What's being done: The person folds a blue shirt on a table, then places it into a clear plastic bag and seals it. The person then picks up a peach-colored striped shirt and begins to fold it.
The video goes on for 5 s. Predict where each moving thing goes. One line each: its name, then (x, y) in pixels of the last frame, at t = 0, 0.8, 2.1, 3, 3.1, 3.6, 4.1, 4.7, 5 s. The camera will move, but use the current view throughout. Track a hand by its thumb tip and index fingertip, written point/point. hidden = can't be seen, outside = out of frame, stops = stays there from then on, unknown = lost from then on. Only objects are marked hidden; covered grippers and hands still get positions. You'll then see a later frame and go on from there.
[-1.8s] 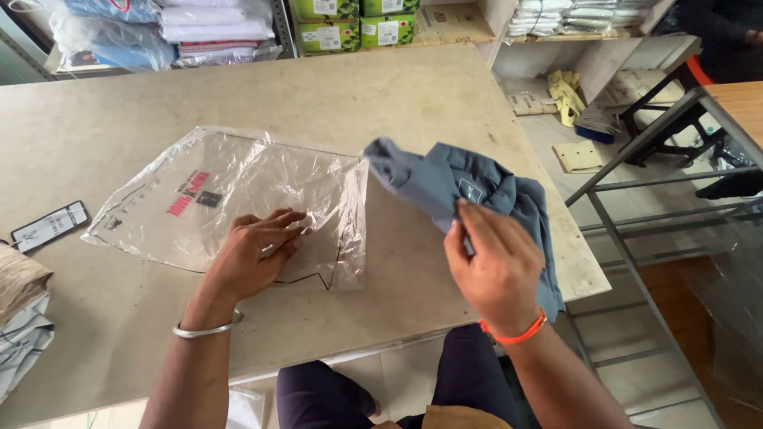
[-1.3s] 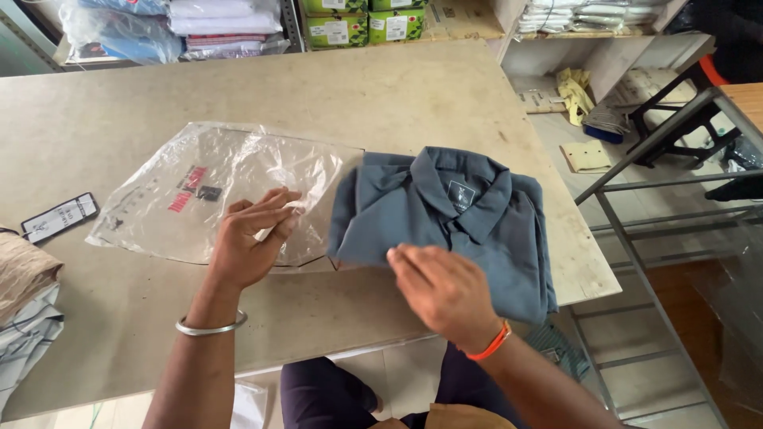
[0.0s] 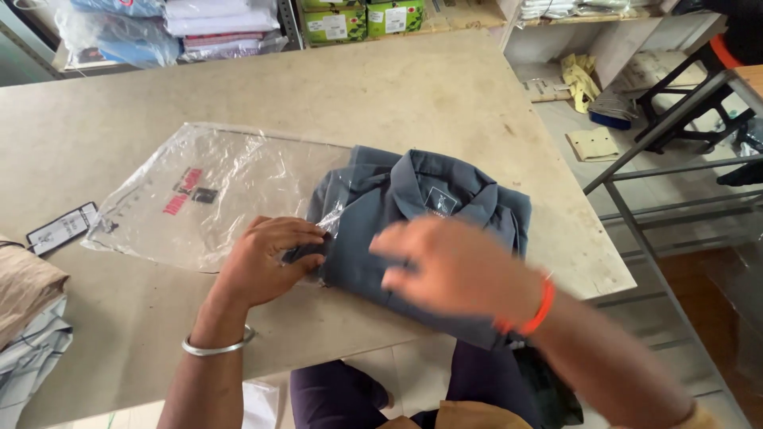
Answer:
blue-grey collared shirt: (417, 232) (421, 292) (419, 293) (420, 274) (418, 251) (416, 236) (411, 239) (413, 237) (406, 231)
clear plastic bag with red logo: (221, 200) (240, 187) (250, 189) (315, 148) (348, 127) (379, 110) (380, 111) (383, 111) (381, 102)
left hand: (320, 261)/(320, 242) (349, 224)/(332, 201) (374, 176)/(371, 177) (386, 188)/(383, 176) (362, 169)/(351, 157) (330, 178)/(325, 162) (314, 187)/(314, 167) (323, 188)/(325, 158) (320, 164)/(316, 138)
right hand: (390, 282)/(377, 245) (439, 201)/(435, 202) (427, 204)/(414, 200) (432, 189)/(423, 178) (444, 177)/(442, 167) (458, 164)/(458, 157) (458, 169)/(463, 167) (451, 183)/(464, 133) (449, 177)/(452, 147)

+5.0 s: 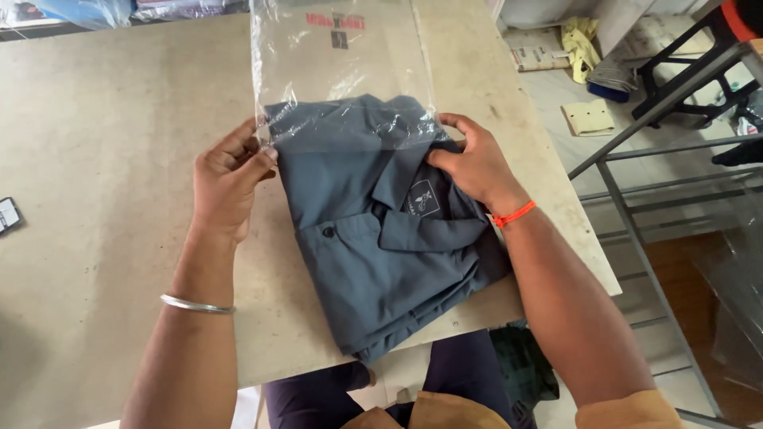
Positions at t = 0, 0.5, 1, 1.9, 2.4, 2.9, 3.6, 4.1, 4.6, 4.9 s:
blue-grey collared shirt: (381, 220) (394, 202) (389, 194) (385, 190) (393, 198) (372, 183) (383, 175) (388, 163) (347, 141) (355, 148)
clear plastic bag with red logo: (343, 69) (358, 88) (355, 89) (350, 89) (365, 92) (339, 80) (341, 99) (331, 96) (287, 109) (287, 112)
left hand: (273, 150)/(267, 117) (299, 183)/(306, 170) (300, 187)/(298, 160) (294, 183)/(283, 150) (303, 188)/(286, 129) (273, 159)/(267, 127) (310, 204)/(312, 148) (322, 207)/(335, 153) (334, 229)/(335, 168) (319, 232)/(336, 173)
right hand: (428, 158)/(431, 121) (453, 130)/(460, 101) (467, 156)/(460, 99) (447, 139)/(455, 114) (452, 132)/(454, 117) (447, 145)/(439, 119) (458, 148)/(466, 130) (375, 272)/(374, 220) (364, 211)/(361, 189) (446, 129)/(447, 88)

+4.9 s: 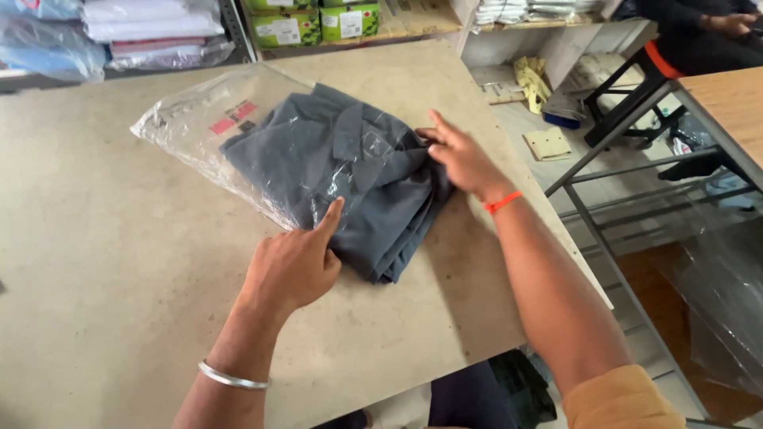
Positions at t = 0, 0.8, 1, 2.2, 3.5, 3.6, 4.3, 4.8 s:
blue-grey collared shirt: (346, 173) (347, 180) (348, 179) (354, 193) (372, 247) (372, 247) (372, 247) (377, 233)
clear plastic bag with red logo: (280, 143) (332, 128) (332, 131) (367, 196) (370, 247) (370, 247) (370, 247) (378, 236)
left hand: (322, 255)/(334, 198) (259, 213)/(260, 215) (256, 212)/(256, 217) outside (343, 247)/(301, 198) (345, 234)/(302, 189) (285, 191)/(258, 170) (263, 202)/(245, 195)
right hand: (432, 150)/(429, 112) (419, 172)/(423, 169) (418, 167)/(424, 167) (649, 42)/(619, 37) (392, 227)/(395, 173) (389, 211)/(389, 160) (420, 167)/(433, 127) (428, 173)/(447, 146)

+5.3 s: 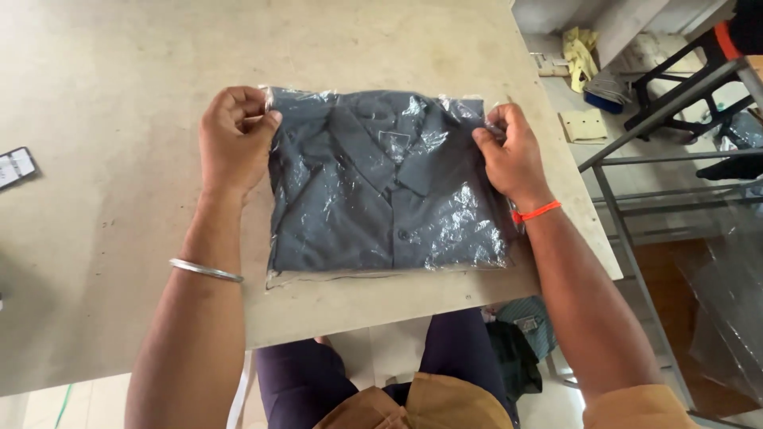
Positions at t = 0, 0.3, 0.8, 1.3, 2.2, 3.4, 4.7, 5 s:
blue-grey collared shirt: (387, 182) (383, 161) (360, 145) (393, 220) stops
clear plastic bag with red logo: (387, 185) (383, 164) (368, 139) (393, 220) stops
left hand: (277, 114)/(266, 100) (240, 102)/(208, 71) (98, 102)/outside (412, 284)/(370, 208) (403, 271)/(366, 213) (394, 165)/(367, 127) (351, 138)/(313, 110) (354, 142)/(339, 134)
right hand: (476, 130)/(489, 120) (525, 102)/(544, 105) (655, 79)/(755, 32) (430, 258)/(444, 188) (431, 253)/(442, 204) (413, 167)/(425, 125) (415, 121)/(424, 100) (428, 116)/(434, 117)

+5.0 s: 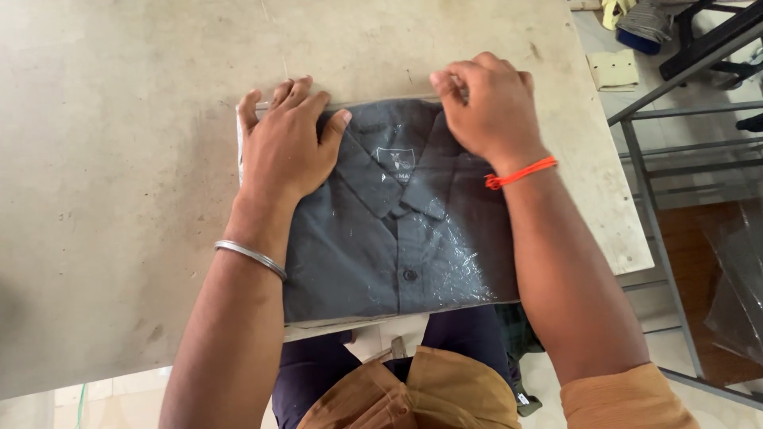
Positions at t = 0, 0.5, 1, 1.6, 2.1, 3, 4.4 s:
blue-grey collared shirt: (391, 212) (393, 206) (382, 193) (382, 121) (367, 139) (362, 119) (355, 109)
clear plastic bag with red logo: (391, 212) (393, 206) (385, 193) (382, 121) (367, 139) (362, 119) (355, 109)
left hand: (344, 114)/(327, 102) (287, 109)/(249, 95) (266, 90)/(250, 89) (287, 110)/(280, 82) (274, 104)/(269, 83) (271, 110)/(246, 57) (254, 93)/(221, 44)
right hand: (436, 79)/(443, 78) (482, 116)/(491, 88) (488, 97)/(495, 83) (553, 13)/(571, 1) (469, 114)/(475, 94) (469, 89)/outside (487, 74)/outside

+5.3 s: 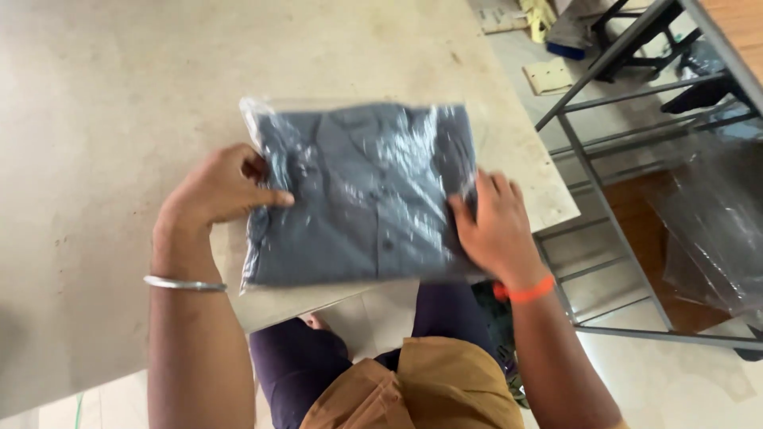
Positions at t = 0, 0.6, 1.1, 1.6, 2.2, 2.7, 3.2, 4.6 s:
blue-grey collared shirt: (367, 193) (480, 270) (526, 317) (577, 298) (525, 355) (514, 362) (495, 376) (495, 376)
clear plastic bag with red logo: (364, 193) (472, 251) (513, 250) (572, 258) (520, 333) (535, 327) (508, 303) (275, 326)
left hand: (285, 195)/(263, 170) (409, 271)/(377, 241) (441, 292)/(408, 276) (417, 287)/(403, 282) (415, 290)/(402, 286) (411, 290)/(402, 287) (410, 291)/(399, 286) (219, 331)/(216, 333)
right hand: (455, 198)/(475, 166) (522, 382)/(448, 338) (507, 326)/(472, 299) (559, 327)/(538, 296) (556, 334)/(548, 335) (578, 344)/(581, 348) (537, 306)/(523, 292) (379, 330)/(373, 324)

